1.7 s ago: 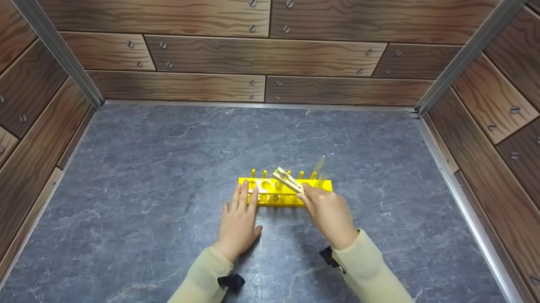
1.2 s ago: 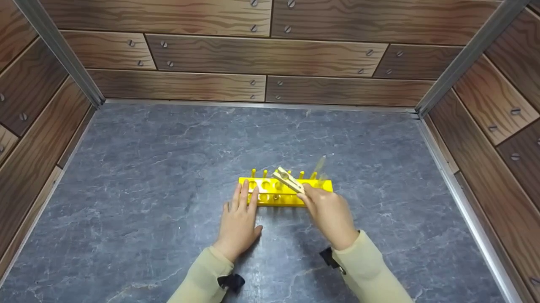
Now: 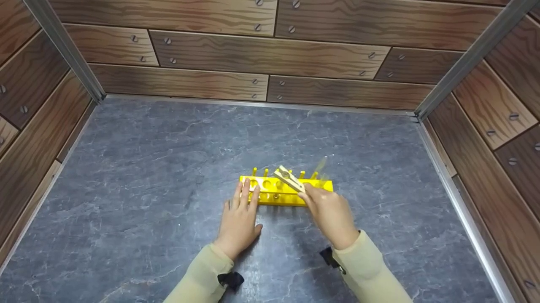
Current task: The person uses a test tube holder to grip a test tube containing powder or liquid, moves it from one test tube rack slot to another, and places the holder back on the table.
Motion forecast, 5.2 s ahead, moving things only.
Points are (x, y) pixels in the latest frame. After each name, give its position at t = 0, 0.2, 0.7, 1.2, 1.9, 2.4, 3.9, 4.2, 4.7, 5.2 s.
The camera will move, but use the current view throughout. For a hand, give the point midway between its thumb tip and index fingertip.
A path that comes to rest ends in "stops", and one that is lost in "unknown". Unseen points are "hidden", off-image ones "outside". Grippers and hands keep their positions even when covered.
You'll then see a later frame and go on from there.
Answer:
wooden test tube holder: (292, 181) (292, 181) (292, 180) (294, 179) (297, 180) (301, 180) (318, 179) (320, 178) (323, 179) (330, 180)
right hand: (307, 196) (307, 195) (307, 194) (309, 192) (312, 191) (316, 192) (332, 191) (334, 192) (337, 192) (342, 192)

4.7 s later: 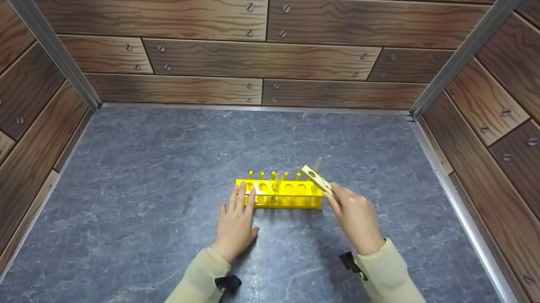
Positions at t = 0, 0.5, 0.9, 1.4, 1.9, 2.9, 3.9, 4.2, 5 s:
wooden test tube holder: (318, 180) (324, 181) (327, 181) (329, 181) (333, 180) (339, 182) (343, 186) (344, 187) (347, 189)
right hand: (332, 193) (337, 193) (338, 194) (340, 195) (344, 195) (350, 196) (354, 200) (355, 201) (357, 203)

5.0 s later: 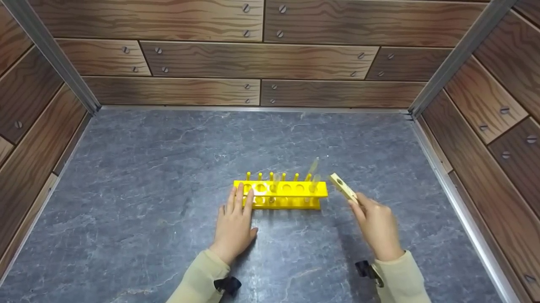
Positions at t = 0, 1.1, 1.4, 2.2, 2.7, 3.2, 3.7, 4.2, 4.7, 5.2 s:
wooden test tube holder: (345, 189) (347, 191) (347, 193) (346, 194) (349, 197) (349, 197) (348, 200) (344, 202) (344, 206) (346, 208)
right hand: (356, 203) (357, 206) (357, 208) (356, 208) (358, 208) (359, 211) (356, 214) (353, 215) (354, 219) (355, 221)

